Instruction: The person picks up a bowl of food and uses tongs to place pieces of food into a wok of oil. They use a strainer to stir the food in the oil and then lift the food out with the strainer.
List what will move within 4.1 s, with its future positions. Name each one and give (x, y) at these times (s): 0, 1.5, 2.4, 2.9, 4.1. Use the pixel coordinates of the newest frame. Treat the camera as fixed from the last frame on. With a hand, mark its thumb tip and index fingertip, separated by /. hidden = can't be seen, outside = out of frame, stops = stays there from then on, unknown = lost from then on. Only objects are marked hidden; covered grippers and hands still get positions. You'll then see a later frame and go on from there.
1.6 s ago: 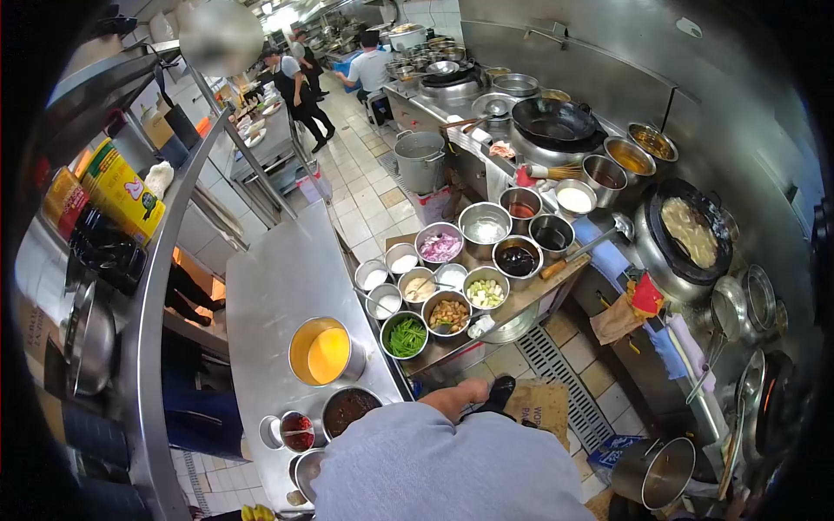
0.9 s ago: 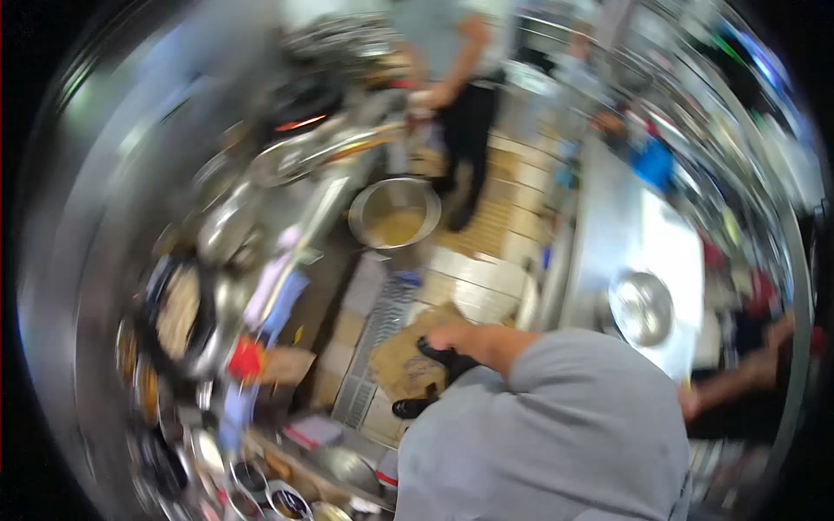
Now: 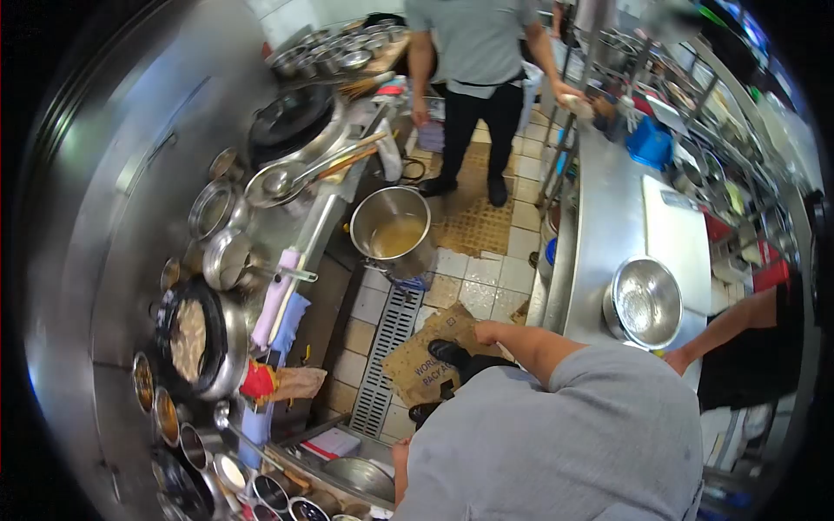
wire mesh strainer with metal handle: (231, 260) (233, 262) (172, 293) (166, 330) (169, 347)
left hand: (411, 432)/(413, 435) (388, 476)/(387, 470) (400, 476)/(400, 472) (429, 467)/(432, 464) (421, 474)/(420, 471)
right hand: (484, 337)/(482, 338) (307, 266)/(311, 260) (199, 319)/(200, 322) (193, 347)/(189, 346) (199, 335)/(196, 335)

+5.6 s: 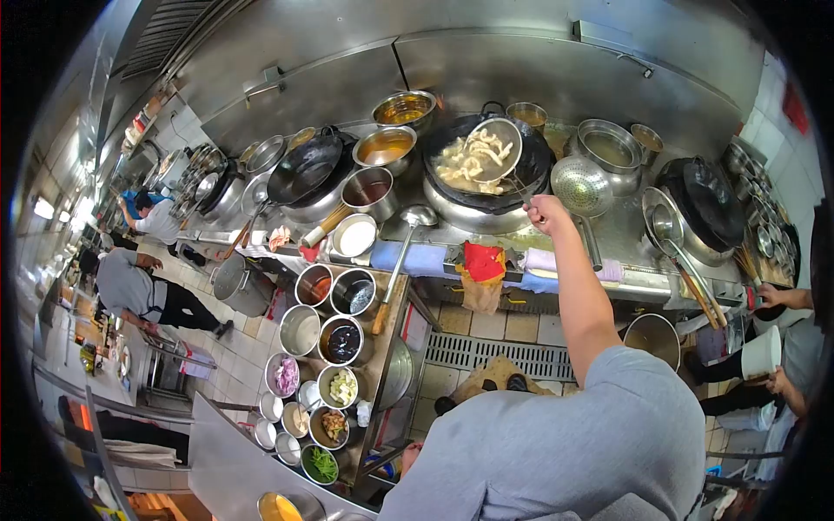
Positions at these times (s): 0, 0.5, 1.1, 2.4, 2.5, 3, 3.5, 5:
wire mesh strainer with metal handle: (493, 150) (506, 141) (478, 141) (518, 116) (531, 124) (509, 129) (528, 128) (478, 145)
left hand: (421, 440)/(424, 441) (414, 429)/(417, 426) (414, 434)/(417, 431) (411, 427)/(417, 429) (413, 424)/(417, 425) (497, 315)/(503, 281) (586, 289)/(616, 251) (406, 428)/(408, 429)
right hand: (532, 199)/(531, 197) (546, 197)/(544, 189) (520, 198)/(518, 191) (537, 184)/(538, 180) (535, 194)/(536, 193) (531, 204)/(534, 192) (555, 197)/(557, 187) (517, 191)/(514, 184)

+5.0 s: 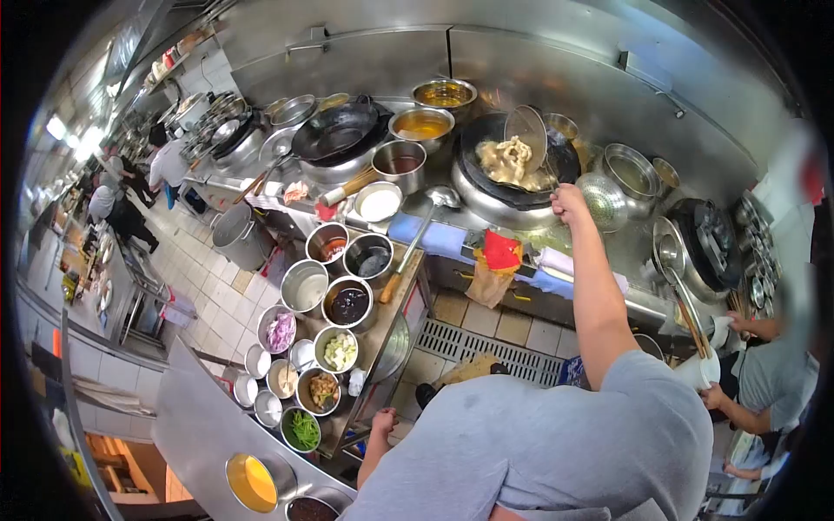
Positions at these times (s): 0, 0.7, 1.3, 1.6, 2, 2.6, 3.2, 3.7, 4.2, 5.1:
wire mesh strainer with metal handle: (525, 138) (563, 135) (638, 154) (588, 121) (545, 137) (589, 139) (588, 134) (543, 156) (550, 139) (558, 122)
left hand: (394, 405)/(396, 406) (393, 407)/(392, 407) (429, 442)/(427, 445) (449, 404)/(447, 402) (427, 405)/(429, 401) (424, 400)/(426, 396) (453, 426)/(454, 421) (449, 427)/(449, 422) (423, 429)/(428, 425) (433, 401)/(434, 400)
right hand: (553, 188)/(551, 181) (586, 214)/(585, 202) (646, 188)/(643, 187) (614, 193)/(613, 185) (577, 197)/(574, 191) (608, 208)/(603, 207) (591, 194)/(591, 192) (558, 189)/(557, 187) (573, 191)/(574, 186) (595, 184)/(592, 176)

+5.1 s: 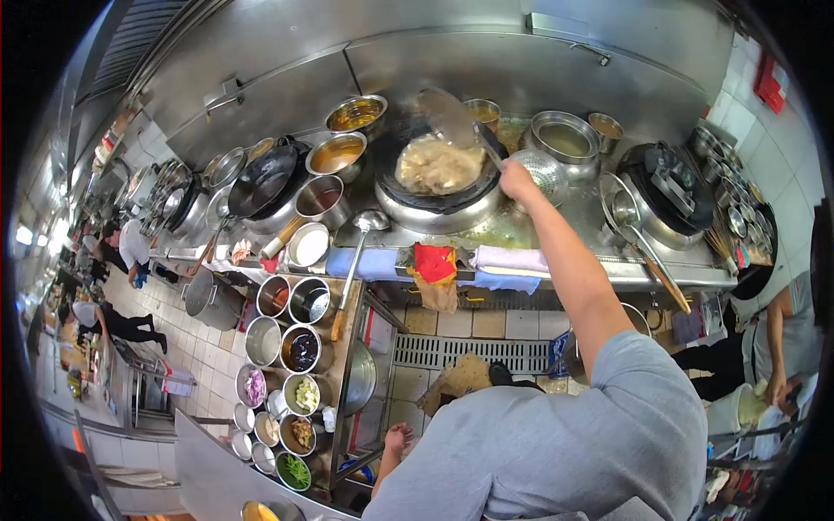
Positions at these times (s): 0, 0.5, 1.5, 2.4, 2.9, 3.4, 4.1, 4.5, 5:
wire mesh strainer with metal handle: (448, 117) (475, 110) (457, 118) (433, 128) (508, 77) (446, 120) (497, 76) (496, 84) (461, 142)
left hand: (405, 422)/(407, 420) (414, 435)/(415, 430) (399, 444)/(398, 437) (408, 430)/(411, 427) (418, 447)/(418, 442) (420, 435)/(424, 433) (431, 474)/(433, 474) (427, 469)/(426, 463) (390, 410)/(391, 403)
right hand: (505, 170)/(502, 162) (511, 158)/(512, 153) (493, 157)/(488, 155) (479, 181)/(477, 179) (525, 126)/(527, 125) (474, 160)/(474, 159) (519, 133)/(517, 133) (543, 151)/(542, 144) (477, 188)/(477, 185)

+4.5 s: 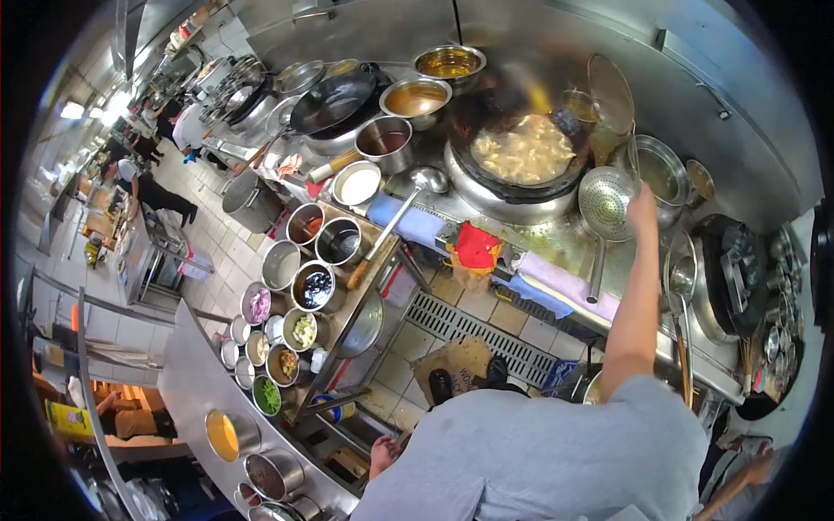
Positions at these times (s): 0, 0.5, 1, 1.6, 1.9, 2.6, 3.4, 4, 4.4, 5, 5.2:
wire mesh strainer with metal handle: (611, 94) (561, 132) (527, 114) (561, 126) (569, 138) (529, 124) (587, 120) (514, 106) (521, 136) stops
left hand: (388, 440)/(389, 433) (378, 373)/(381, 366) (387, 417)/(393, 414) (376, 388)/(380, 384) (383, 408)/(389, 402) (384, 410)/(390, 404) (388, 413)/(394, 411) (367, 411)/(369, 404) (374, 431)/(379, 429) (419, 370)/(422, 369) (426, 417)/(428, 412)
right hand: (633, 187)/(635, 178) (550, 194)/(551, 191) (537, 200)/(541, 191) (579, 216)/(578, 205) (557, 203)/(557, 200) (548, 195)/(552, 188) (575, 227)/(581, 218) (527, 181)/(530, 165) (522, 261)/(540, 242) (560, 453)/(557, 453) (548, 451)/(545, 449)

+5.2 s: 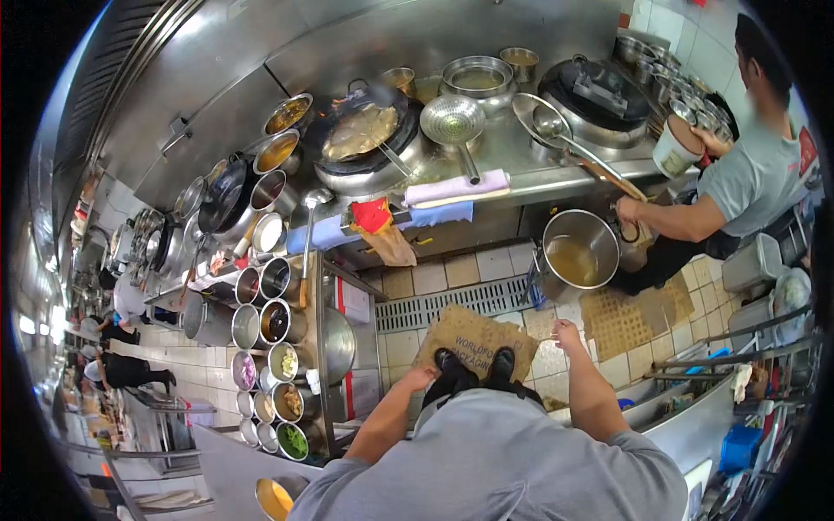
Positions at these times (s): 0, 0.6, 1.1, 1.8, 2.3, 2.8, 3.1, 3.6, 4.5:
left hand: (429, 368)/(430, 366) (420, 378)/(422, 374) (411, 403)/(413, 395) (412, 424)/(410, 417) (415, 415)/(411, 408) (421, 395)/(422, 391) (424, 400)/(422, 399) stops
right hand: (556, 322)/(552, 324) (566, 378)/(583, 373) (533, 346)/(545, 339) (520, 351)/(523, 332) (493, 232)/(515, 179) (517, 331)/(520, 319) (516, 376)/(520, 377) (549, 355)/(550, 358) (538, 365)/(540, 367)

